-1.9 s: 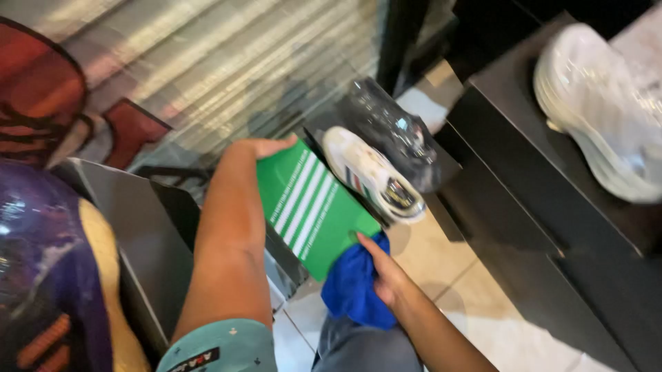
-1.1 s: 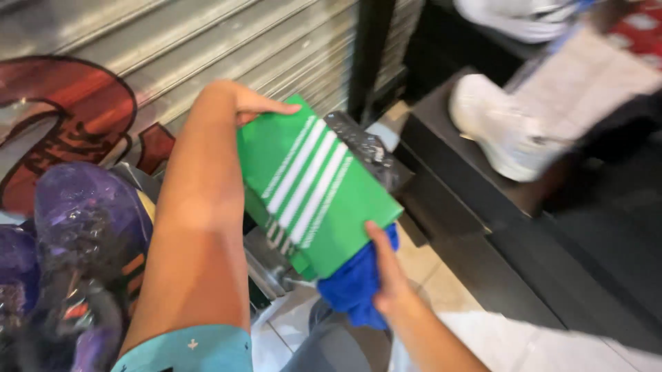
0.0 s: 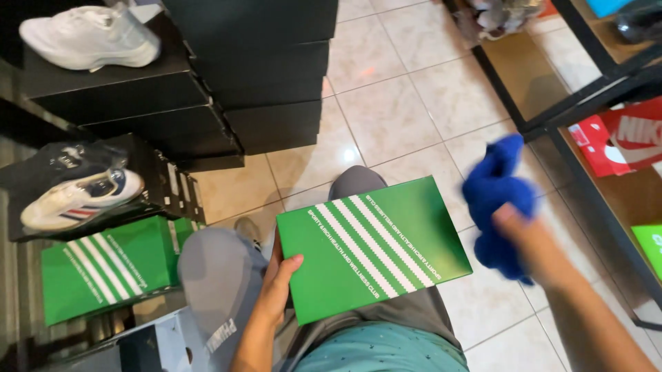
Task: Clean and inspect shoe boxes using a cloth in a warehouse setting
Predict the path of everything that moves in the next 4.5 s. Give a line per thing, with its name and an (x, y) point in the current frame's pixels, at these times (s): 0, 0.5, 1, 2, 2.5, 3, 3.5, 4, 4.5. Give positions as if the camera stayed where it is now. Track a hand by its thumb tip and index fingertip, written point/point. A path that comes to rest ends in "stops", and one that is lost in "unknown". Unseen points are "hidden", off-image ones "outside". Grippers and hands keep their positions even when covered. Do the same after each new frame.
green shoe box with white stripes: (370, 251) (380, 254) (396, 294) (393, 266) (378, 236) (372, 237) (385, 241) (369, 238) (372, 225)
green shoe box lid with white interior: (372, 248) (380, 251) (396, 297) (393, 266) (378, 233) (372, 235) (385, 239) (369, 235) (374, 222)
blue cloth: (499, 207) (387, 247) (370, 231) (406, 200) (389, 193) (412, 184) (403, 221) (460, 257) (426, 174)
left hand: (299, 256)/(284, 221) (319, 256)/(300, 217) (331, 318)/(298, 264) (332, 256)/(314, 220) (312, 240)/(300, 206) (311, 240)/(294, 205) (321, 239)/(302, 207) (305, 249)/(292, 217) (306, 249)/(310, 243)
right hand: (500, 211)/(488, 209) (400, 278)/(385, 255) (405, 262)/(368, 220) (372, 222)/(371, 195) (357, 233)/(354, 196) (376, 213)/(376, 186) (410, 279)/(397, 239) (464, 234)/(449, 215) (427, 166)/(422, 157)

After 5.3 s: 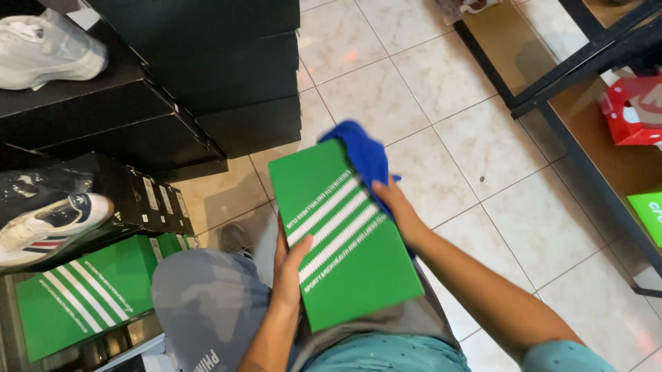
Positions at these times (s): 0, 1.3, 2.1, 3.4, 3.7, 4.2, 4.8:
green shoe box with white stripes: (343, 236) (363, 239) (372, 242) (357, 222) (399, 293) (391, 271) (409, 290)
green shoe box lid with white interior: (343, 232) (363, 236) (374, 238) (211, 166) (330, 228) (350, 228) (344, 258)
blue cloth: (364, 160) (422, 210) (432, 250) (424, 227) (427, 238) (434, 237) (432, 189)
left hand: (308, 237)/(289, 205) (328, 243)/(303, 206) (322, 230)/(306, 203) (255, 286)/(191, 269) (393, 254)/(410, 221) (264, 167)/(258, 135) (323, 194)/(337, 147)
right hand: (375, 184)/(363, 167) (406, 195)/(403, 169) (413, 170)/(390, 176) (408, 190)/(387, 191) (410, 188)/(395, 195) (413, 183)/(402, 186) (436, 171)/(431, 172)

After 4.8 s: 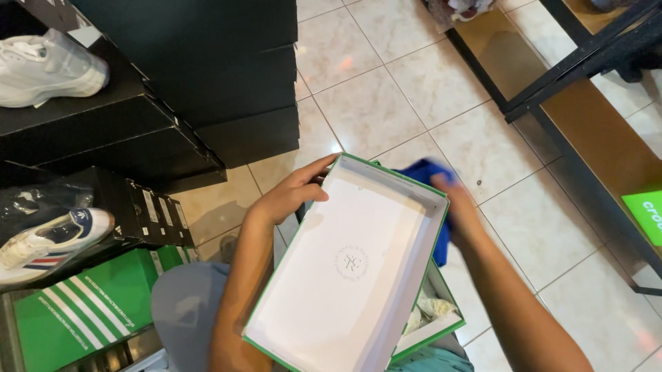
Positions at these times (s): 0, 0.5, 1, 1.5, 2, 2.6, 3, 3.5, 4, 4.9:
green shoe box with white stripes: (414, 295) (420, 315) (433, 317) (456, 324) (449, 319) (440, 314) (435, 308) (381, 272) (377, 262) (368, 253)
green shoe box lid with white interior: (350, 263) (355, 265) (363, 268) (386, 263) (391, 263) (366, 264) (363, 258) (395, 142) (353, 199) (368, 249)
blue cloth: (434, 196) (321, 215) (371, 191) (378, 181) (389, 186) (492, 201) (502, 104) (535, 111) (529, 161) (514, 305)
left hand: (329, 202)/(341, 156) (333, 183)/(353, 148) (332, 188)/(352, 150) (335, 199)/(346, 155) (336, 203)/(347, 159) (331, 193)/(344, 154) (326, 189)/(337, 153) (302, 159)/(323, 152) (291, 172)/(313, 173) (316, 184)/(323, 171)
right hand: (438, 178)/(433, 180) (345, 277)/(337, 260) (352, 244)/(355, 222) (376, 227)/(375, 210) (407, 220)/(407, 206) (480, 152)/(460, 146) (419, 145)/(412, 132) (478, 67)/(486, 38) (465, 191)/(432, 157) (496, 259)/(476, 244)

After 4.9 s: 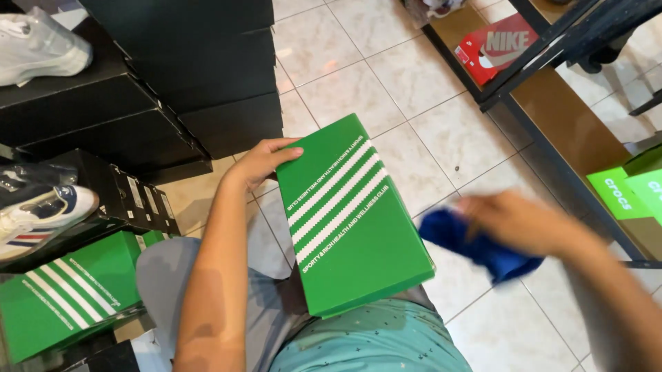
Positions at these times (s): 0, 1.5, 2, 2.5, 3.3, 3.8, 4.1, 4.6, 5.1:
green shoe box with white stripes: (352, 219) (329, 168) (348, 182) (335, 153) (343, 183) (321, 131) (335, 88) (355, 122) (357, 142)
green shoe box lid with white interior: (352, 215) (330, 161) (350, 173) (335, 146) (342, 159) (318, 123) (334, 82) (355, 116) (357, 137)
blue cloth: (481, 246) (399, 264) (438, 209) (413, 191) (414, 170) (384, 136) (391, 171) (383, 189) (363, 188)
left hand: (300, 153)/(307, 143) (274, 200)/(228, 194) (252, 181)/(238, 159) (259, 169)/(232, 146) (234, 167)/(270, 173) (269, 144)/(270, 129) (305, 106)/(292, 96) (342, 128)/(326, 124) (346, 157)/(334, 149)
right hand: (463, 204)/(448, 198) (395, 200)/(381, 202) (417, 156)/(401, 169) (421, 129)/(396, 143) (373, 104)/(365, 126) (353, 73)/(350, 67) (390, 116)/(363, 127) (383, 144)/(378, 153) (376, 163)/(381, 168)

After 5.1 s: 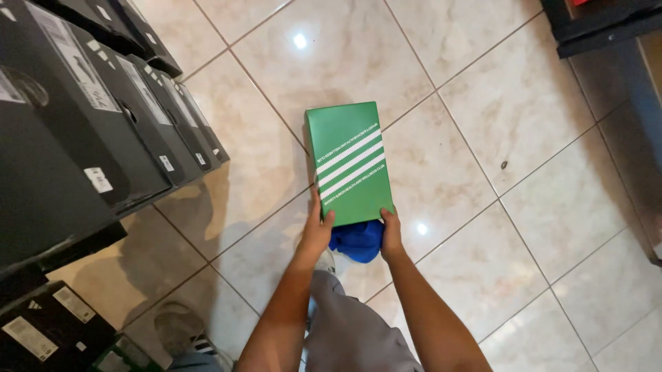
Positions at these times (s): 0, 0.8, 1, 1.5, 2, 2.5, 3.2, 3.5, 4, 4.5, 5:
green shoe box with white stripes: (349, 165) (304, 309) stops
green shoe box lid with white interior: (350, 163) (304, 331) stops
blue cloth: (357, 240) outside outside outside outside outside outside outside outside outside outside
left hand: (332, 213)/(313, 190) outside outside outside outside outside outside outside outside outside outside
right hand: (379, 205)/(382, 196) outside outside outside outside outside outside outside outside outside outside

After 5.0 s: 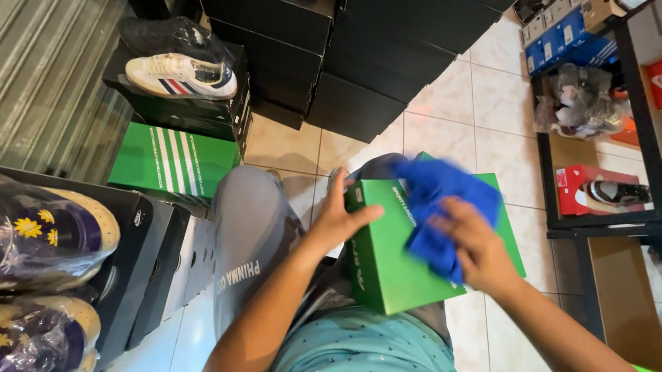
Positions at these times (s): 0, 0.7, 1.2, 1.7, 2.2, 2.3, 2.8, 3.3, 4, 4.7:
green shoe box with white stripes: (434, 243) (426, 248) (423, 269) (413, 275) (404, 272) (402, 268) (382, 239) (374, 236) (362, 260) (381, 208)
blue cloth: (447, 212) (391, 220) (390, 184) (466, 191) (469, 189) (436, 192) (469, 180) (489, 204) (494, 223) (507, 195)
left hand: (387, 215)/(353, 170) (359, 217)/(342, 173) (373, 234)/(355, 182) (357, 227)/(351, 186) (358, 222)/(357, 190) (360, 220)/(359, 188) (355, 211)/(342, 179) (361, 216)/(357, 189) (429, 220)/(392, 207) (441, 215)/(408, 180)
right hand: (454, 244)/(426, 226) (385, 280)/(380, 220) (372, 199)/(382, 197) (451, 193)/(463, 201) (445, 214)/(451, 189) (413, 237)/(414, 190) (432, 234)/(440, 191) (455, 241)/(475, 196) (478, 221)/(472, 204) (507, 191)/(495, 186)

